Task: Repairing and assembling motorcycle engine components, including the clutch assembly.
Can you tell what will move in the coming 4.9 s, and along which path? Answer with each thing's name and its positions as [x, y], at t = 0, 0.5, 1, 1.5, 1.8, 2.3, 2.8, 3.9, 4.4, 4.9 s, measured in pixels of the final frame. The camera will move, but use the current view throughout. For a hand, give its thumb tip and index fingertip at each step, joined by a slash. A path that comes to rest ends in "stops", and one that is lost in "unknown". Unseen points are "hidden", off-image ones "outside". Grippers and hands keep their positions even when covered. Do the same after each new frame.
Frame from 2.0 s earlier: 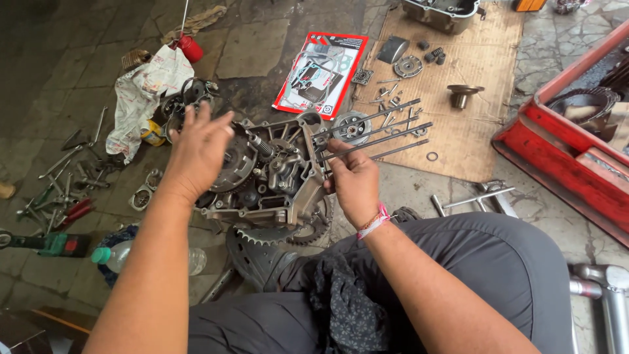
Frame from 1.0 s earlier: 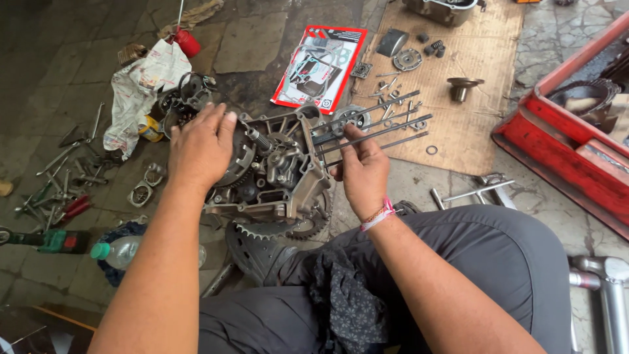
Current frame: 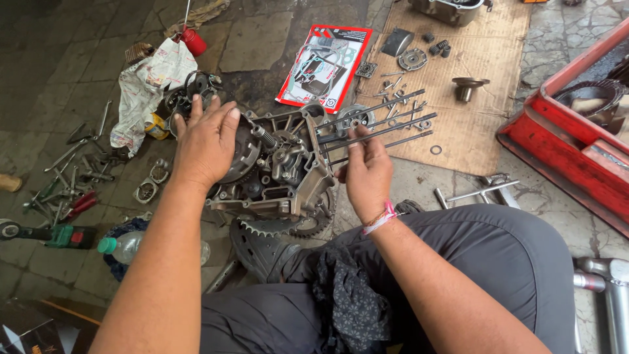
left hand: [234, 112]/[231, 104] [238, 115]/[234, 105] [234, 107]/[210, 108] [237, 129]/[231, 107] [238, 131]/[238, 107] [235, 107]/[219, 99] [232, 120]/[229, 112] [196, 138]/[191, 141] [208, 132]/[205, 122] [192, 160]/[170, 170]
right hand: [355, 141]/[356, 127] [344, 147]/[342, 135] [339, 152]/[337, 141] [354, 143]/[351, 133] [356, 144]/[354, 131] [336, 156]/[336, 139] [343, 153]/[345, 133] [336, 156]/[336, 141] [353, 147]/[350, 133] [353, 143]/[347, 136]

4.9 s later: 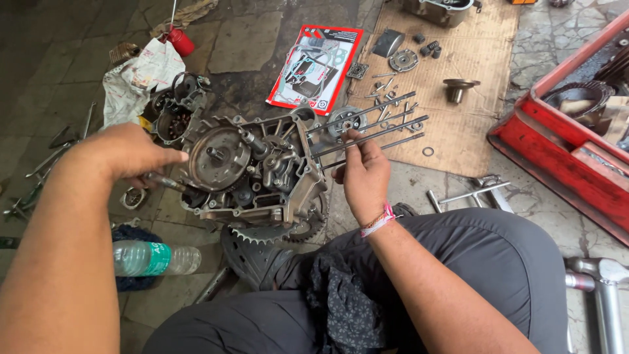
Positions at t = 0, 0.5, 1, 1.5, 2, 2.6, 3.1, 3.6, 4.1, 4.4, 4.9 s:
motorcycle engine crankcase with clutch basket and long studs: [258, 169] [265, 169] [254, 175] [259, 168] [262, 165] [247, 170] [242, 176] [259, 175] [262, 173] [261, 175] [266, 175]
left hand: [185, 159]/[162, 169] [191, 146]/[188, 140] [184, 125]/[143, 133] [193, 90]/[126, 44] [236, 115]/[192, 93] [233, 117]/[195, 98] [234, 122]/[198, 104] [245, 122]/[206, 105] [245, 118]/[206, 102] [246, 118]/[208, 104] [250, 119]/[211, 106]
right hand: [350, 143]/[344, 135] [346, 147]/[341, 137] [355, 143]/[351, 136] [351, 147]/[347, 138] [340, 142]/[337, 138] [496, 105]/[489, 110] [314, 121]/[315, 122] [321, 135]/[325, 137] [325, 133]/[329, 136] [326, 134]/[330, 138] [331, 134]/[333, 137]

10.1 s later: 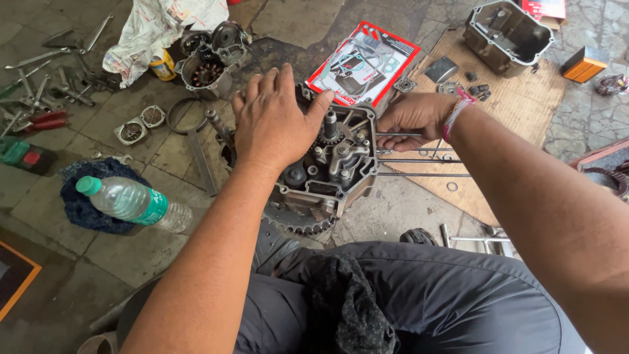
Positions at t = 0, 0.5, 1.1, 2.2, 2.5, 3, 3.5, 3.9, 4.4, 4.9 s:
right hand: [373, 134]/[376, 139] [372, 134]/[376, 135] [376, 129]/[376, 132] [377, 175]/[376, 165] [375, 177]/[374, 166] [373, 178]/[372, 164] [378, 175]/[373, 165] stops

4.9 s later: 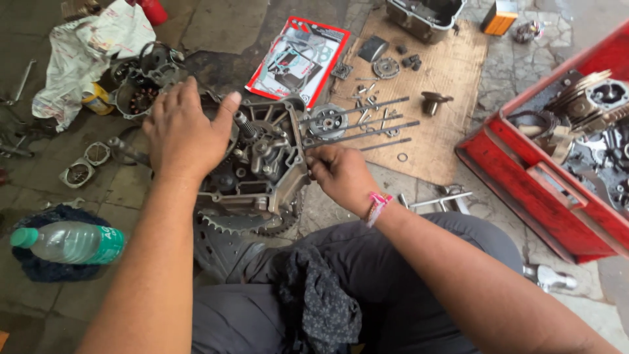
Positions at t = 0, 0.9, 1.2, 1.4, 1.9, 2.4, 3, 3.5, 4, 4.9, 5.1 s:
right hand: [312, 163]/[308, 156] [311, 174]/[306, 162] [311, 172]/[308, 160] [316, 170]/[306, 159] [311, 169]/[313, 164] [309, 168]/[310, 164] [321, 176]/[321, 169] [342, 216]/[346, 209] [348, 148]/[345, 147] [296, 131]/[300, 132] [298, 131]/[300, 134]

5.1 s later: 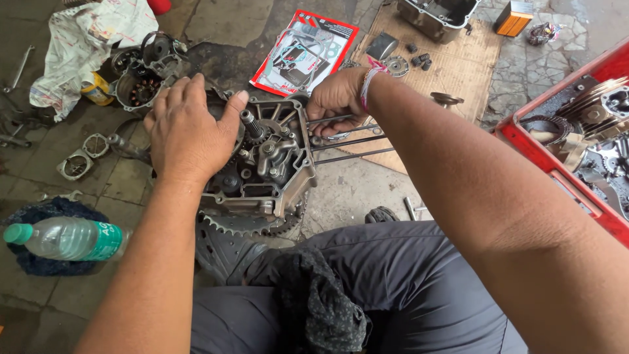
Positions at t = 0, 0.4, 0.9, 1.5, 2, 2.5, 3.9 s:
left hand: [243, 97]/[197, 77] [245, 100]/[196, 77] [244, 98]/[195, 77] [239, 100]/[193, 78] [232, 97]/[197, 79] [135, 233]/[111, 210] [154, 245]/[159, 232]
right hand: [309, 127]/[311, 130] [311, 129]/[312, 130] [316, 120]/[321, 124] [512, 198]/[509, 189] [486, 189]/[477, 182] [388, 238]/[393, 224] unknown

